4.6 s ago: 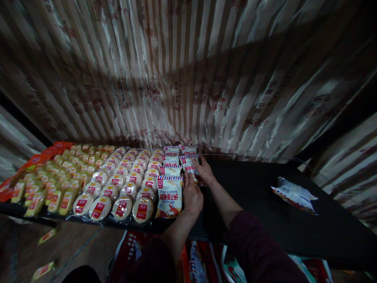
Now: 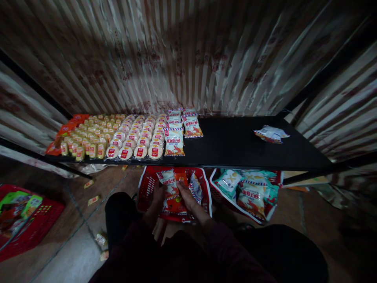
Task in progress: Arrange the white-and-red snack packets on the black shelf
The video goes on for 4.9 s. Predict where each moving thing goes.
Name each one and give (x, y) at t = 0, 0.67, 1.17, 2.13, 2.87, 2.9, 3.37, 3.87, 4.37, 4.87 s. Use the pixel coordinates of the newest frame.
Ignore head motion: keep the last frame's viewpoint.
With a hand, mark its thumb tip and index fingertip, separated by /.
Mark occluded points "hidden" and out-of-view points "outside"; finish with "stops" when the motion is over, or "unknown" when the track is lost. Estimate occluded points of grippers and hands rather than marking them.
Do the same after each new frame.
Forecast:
white-and-red snack packet: (169, 181) (178, 185) (176, 189) (178, 199) (180, 185) (180, 185) (181, 184) stops
left hand: (167, 186)/(165, 180) (179, 183)/(178, 181) (177, 188)/(177, 187) (177, 195)/(177, 194) (177, 179)/(178, 179) (177, 178)/(178, 179) (178, 176)/(179, 177) (184, 186)/(184, 180) (181, 187)/(182, 184) (180, 184)/(182, 183)
right hand: (177, 182)/(175, 182) (183, 181)/(181, 179) (180, 185)/(179, 185) (181, 193)/(182, 195) (184, 182)/(184, 179) (184, 182)/(185, 179) (184, 177)/(183, 177) unknown

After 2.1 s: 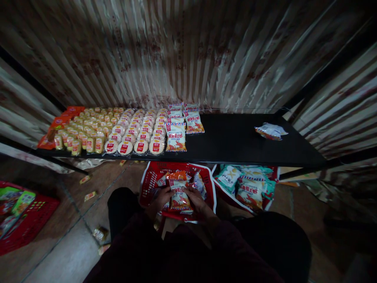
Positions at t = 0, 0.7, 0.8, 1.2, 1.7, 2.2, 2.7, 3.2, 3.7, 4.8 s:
white-and-red snack packet: (179, 194) (181, 181) (181, 181) (182, 179) (186, 176) (183, 178) (184, 178) (183, 180) stops
left hand: (178, 190)/(178, 189) (178, 174)/(178, 174) (178, 174)/(179, 174) (179, 171)/(180, 173) (186, 181)/(185, 176) (183, 182)/(184, 179) (182, 180)/(183, 179) (178, 184)/(176, 179) (181, 179)/(182, 177) (180, 177)/(182, 176)
right hand: (182, 188)/(183, 190) (185, 177)/(185, 175) (185, 177)/(185, 174) (186, 173)/(184, 172) unknown

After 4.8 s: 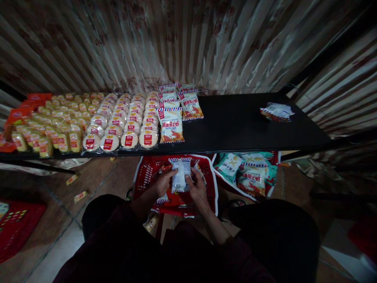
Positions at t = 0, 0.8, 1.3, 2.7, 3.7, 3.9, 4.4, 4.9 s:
white-and-red snack packet: (180, 175) (179, 174) (181, 176) (193, 174) (197, 165) (199, 154) (201, 132) (204, 123)
right hand: (187, 176)/(190, 168) (188, 177)/(189, 168) (190, 179)/(187, 171) (199, 174)/(195, 167) (204, 176)/(201, 163) (208, 165)/(206, 153) (209, 142)/(208, 136) (210, 131)/(209, 127)

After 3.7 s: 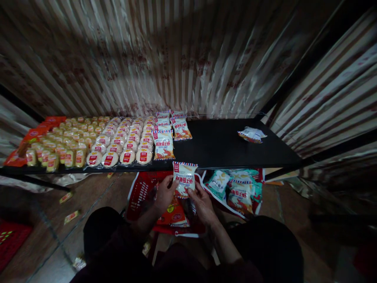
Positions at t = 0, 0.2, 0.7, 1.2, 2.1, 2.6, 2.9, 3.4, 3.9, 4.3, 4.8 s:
white-and-red snack packet: (184, 179) (186, 170) (188, 152) (190, 145) (185, 139) stops
left hand: (179, 180)/(179, 178) (180, 171)/(180, 169) (181, 156)/(180, 151) (186, 156)/(181, 144) (189, 157)/(185, 144) (190, 155)/(187, 142) (190, 156)/(185, 143) stops
right hand: (189, 189)/(188, 178) (193, 179)/(193, 169) (193, 159)/(194, 154) (195, 150)/(195, 146) (191, 142)/(190, 139) (192, 141)/(191, 138) (191, 141)/(192, 137) (189, 133)/(189, 132) (189, 134)/(190, 132) (191, 138)/(192, 133) (190, 138)/(190, 132)

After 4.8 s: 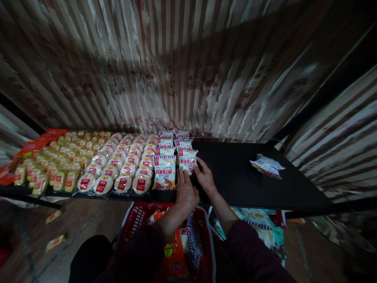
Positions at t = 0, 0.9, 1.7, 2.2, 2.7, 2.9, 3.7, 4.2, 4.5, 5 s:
white-and-red snack packet: hidden hidden hidden hidden (156, 245) (163, 250) (160, 241) (158, 242) (156, 241) (160, 237)
orange snack packet: (170, 251) (170, 251) (170, 251) (159, 248) (163, 259) (163, 263) stops
left hand: (195, 191)/(185, 171) (195, 192)/(186, 170) (192, 227)/(194, 204) (150, 255)/(151, 238) (151, 242)/(153, 235) (158, 244)/(161, 236) (158, 240)/(158, 232) (156, 240)/(155, 231) stops
right hand: (194, 166)/(195, 157) (196, 167)/(196, 159) (196, 202)/(193, 194) (174, 246)/(169, 238) (166, 245)/(165, 242) (171, 244)/(169, 240) (166, 261)/(168, 243) (165, 254)/(170, 231) (164, 256)/(160, 236) (156, 256)/(165, 229)

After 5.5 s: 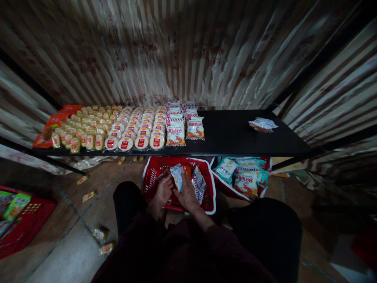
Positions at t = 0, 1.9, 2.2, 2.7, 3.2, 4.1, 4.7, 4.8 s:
white-and-red snack packet: (177, 177) (183, 184) (182, 185) (184, 184) (190, 177) (197, 160) (202, 153) (203, 151)
left hand: (171, 177)/(173, 175) (181, 185)/(179, 184) (181, 185)/(177, 183) (182, 181)/(180, 178) (187, 173)/(186, 172) (194, 154)/(193, 157) (201, 153)/(198, 152) (202, 153)/(198, 151)
right hand: (176, 190)/(181, 173) (186, 195)/(188, 186) (188, 179)/(186, 179) (189, 177)/(189, 176) (197, 171)/(193, 169) (207, 164)/(203, 160) (211, 156)/(207, 154) (210, 153)/(206, 152)

